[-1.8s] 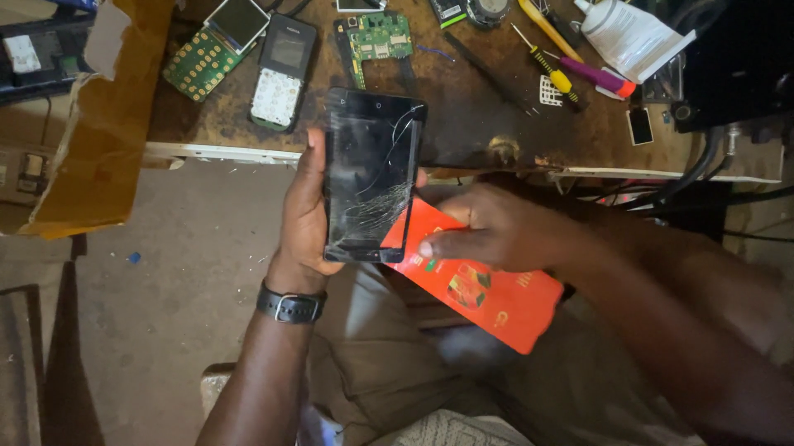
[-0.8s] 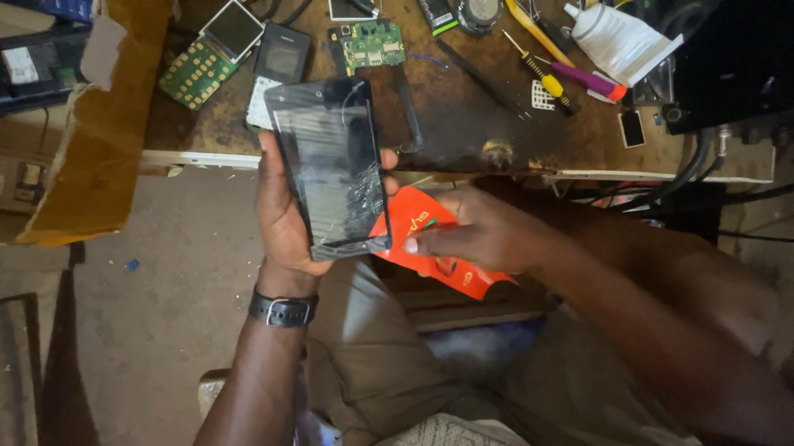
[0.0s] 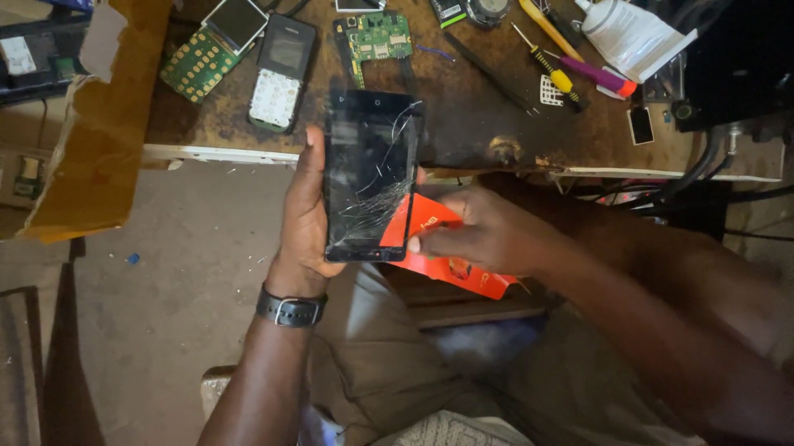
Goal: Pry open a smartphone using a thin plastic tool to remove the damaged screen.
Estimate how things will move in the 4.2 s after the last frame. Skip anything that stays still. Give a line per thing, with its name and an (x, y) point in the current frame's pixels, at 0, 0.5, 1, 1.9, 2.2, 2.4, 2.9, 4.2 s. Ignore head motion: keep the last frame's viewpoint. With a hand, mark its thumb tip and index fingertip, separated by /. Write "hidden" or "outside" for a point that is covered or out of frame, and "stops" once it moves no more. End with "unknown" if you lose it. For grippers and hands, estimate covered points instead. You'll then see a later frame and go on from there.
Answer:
black smartphone: (372, 175) (326, 159) (324, 154) (325, 159) (325, 159) (332, 163) (338, 167) (324, 164)
cracked touchscreen glass: (372, 176) (326, 160) (324, 155) (325, 163) (326, 162) (332, 166) (338, 168) (324, 165)
thin red plastic card: (447, 248) (444, 238) (434, 231) (446, 247) (434, 232) (444, 242) (452, 250) (427, 232)
left hand: (312, 135)/(400, 138) (255, 142)/(364, 117) (249, 146)/(362, 119) (249, 151)/(369, 133) (252, 149)/(366, 121) (260, 154)/(381, 140) (264, 151)/(378, 126) (251, 153)/(374, 139)
right hand: (412, 243)/(397, 240) (414, 219)/(418, 235) (417, 213)/(411, 220) (413, 227)/(402, 228) (416, 220)/(422, 232) (408, 232)/(398, 227) (414, 228)/(405, 230) (415, 218)/(426, 233)

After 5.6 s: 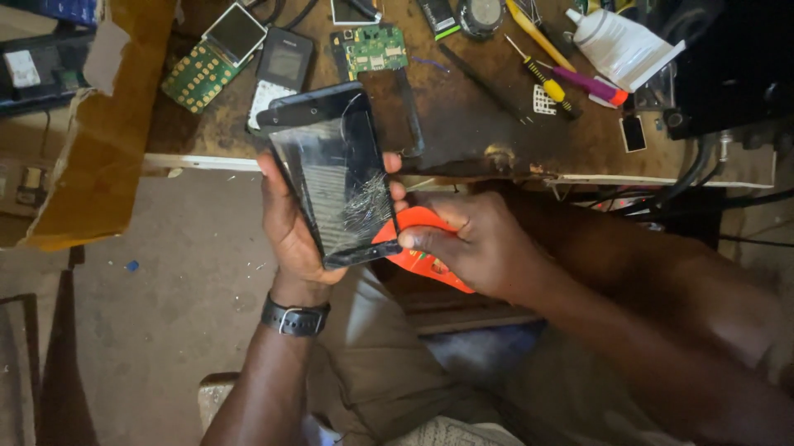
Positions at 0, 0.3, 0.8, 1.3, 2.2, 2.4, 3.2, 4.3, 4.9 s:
black smartphone: (330, 175) (329, 168) (337, 171) (346, 173) (325, 158) (323, 161) (321, 162) (310, 156) (303, 160)
cracked touchscreen glass: (330, 177) (329, 170) (337, 174) (346, 176) (325, 161) (323, 164) (321, 165) (310, 157) (303, 161)
thin red plastic card: (427, 249) (444, 253) (438, 254) (449, 264) (436, 239) (435, 239) (436, 243) (427, 253) (423, 251)
left hand: (261, 163)/(371, 139) (259, 157)/(367, 133) (270, 157)/(371, 129) (280, 154)/(385, 138) (262, 167)/(362, 129) (257, 171)/(357, 131) (257, 175)/(363, 131) (242, 174)/(351, 126) (232, 178)/(333, 128)
right hand: (404, 235)/(408, 241) (413, 241)/(424, 237) (413, 240)/(440, 248) (407, 245)/(433, 256) (405, 230)/(391, 226) (402, 230)/(398, 239) (400, 237)/(407, 243) (390, 235)/(396, 235) (382, 237)/(396, 236)

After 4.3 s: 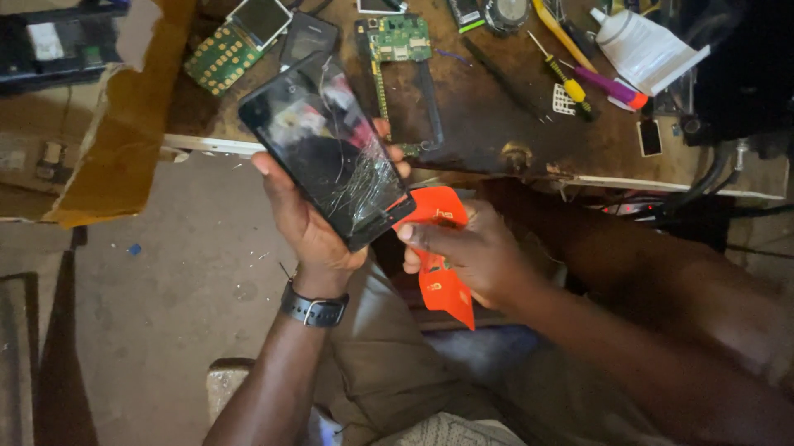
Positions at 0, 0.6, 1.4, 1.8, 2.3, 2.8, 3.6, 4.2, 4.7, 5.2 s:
thin red plastic card: (438, 251) (435, 250) (435, 255) (445, 256) (433, 250) (434, 253) (429, 254) (417, 262) (424, 245) (433, 250)
left hand: (259, 165)/(369, 121) (249, 169)/(351, 123) (257, 164)/(357, 122) (266, 155)/(382, 130) (254, 178)/(351, 123) (263, 158)/(357, 111) (249, 173)/(351, 123) (254, 181)/(350, 125) (251, 170)/(341, 116) (257, 151)/(354, 116)
right hand: (403, 232)/(408, 232) (394, 234)/(408, 233) (387, 240)/(408, 242) (398, 244)/(407, 241) (404, 218)/(399, 222) (395, 227)/(402, 228) (402, 219)/(401, 228) (407, 207)/(401, 223) (395, 208)/(395, 218) (390, 226)/(392, 223)

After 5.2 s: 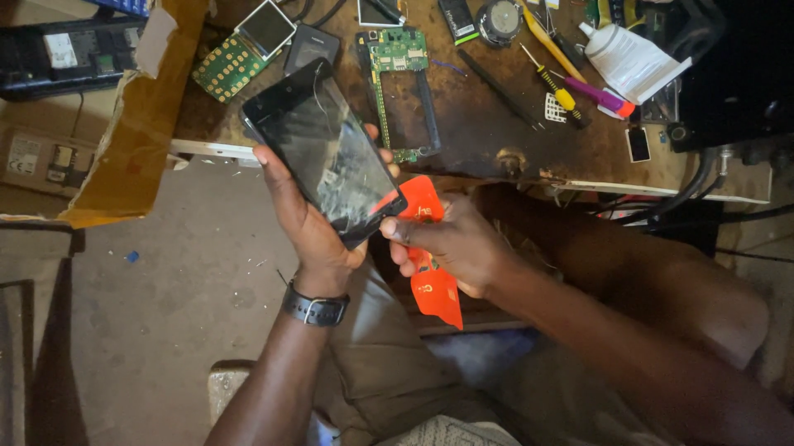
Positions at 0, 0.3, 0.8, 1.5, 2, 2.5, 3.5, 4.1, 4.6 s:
black smartphone: (324, 151) (331, 152) (322, 153) (334, 157) (323, 158) (321, 156) (342, 159) (350, 159) (358, 164)
cracked touchscreen glass: (325, 151) (334, 152) (323, 152) (364, 158) (339, 147) (336, 149) (372, 153) (379, 154) (396, 150)
thin red plastic card: (428, 250) (435, 252) (420, 252) (401, 283) (425, 260) (548, 61) (503, 74) stops
left hand: (258, 154)/(352, 121) (268, 151)/(360, 121) (259, 166)/(347, 124) (284, 149)/(380, 135) (304, 150)/(349, 119) (298, 150)/(337, 116) (291, 148)/(389, 127) (296, 148)/(401, 140) (317, 147)/(405, 139)
right hand: (386, 227)/(389, 225) (386, 230)/(398, 238) (390, 216)/(384, 220) (357, 264)/(365, 273) (395, 245)/(379, 252) (572, 93)/(544, 44) (414, 198)/(409, 173) (429, 179)/(432, 172) (442, 176)/(430, 158)

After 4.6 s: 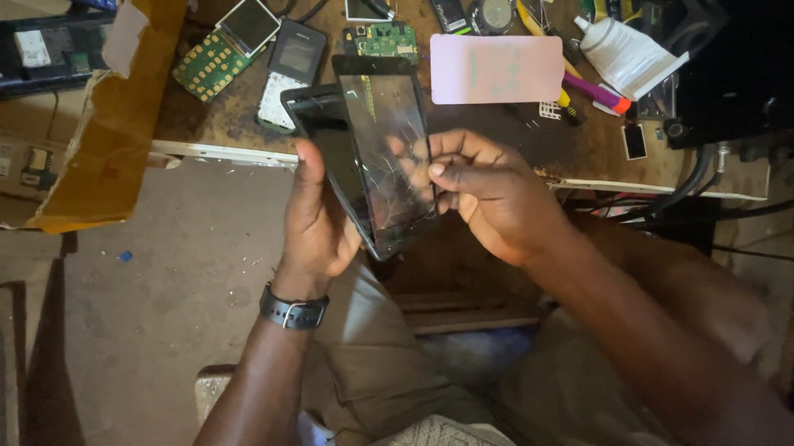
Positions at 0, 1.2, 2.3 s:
black smartphone: (347, 164) (331, 141) (273, 149)
cracked touchscreen glass: (387, 149) (460, 178) (505, 232)
left hand: (305, 146)/(396, 137) (323, 221)/(340, 90) (242, 246)/(289, 87)
right hand: (434, 175)/(422, 156) (403, 243)/(442, 143) (425, 295)/(494, 160)

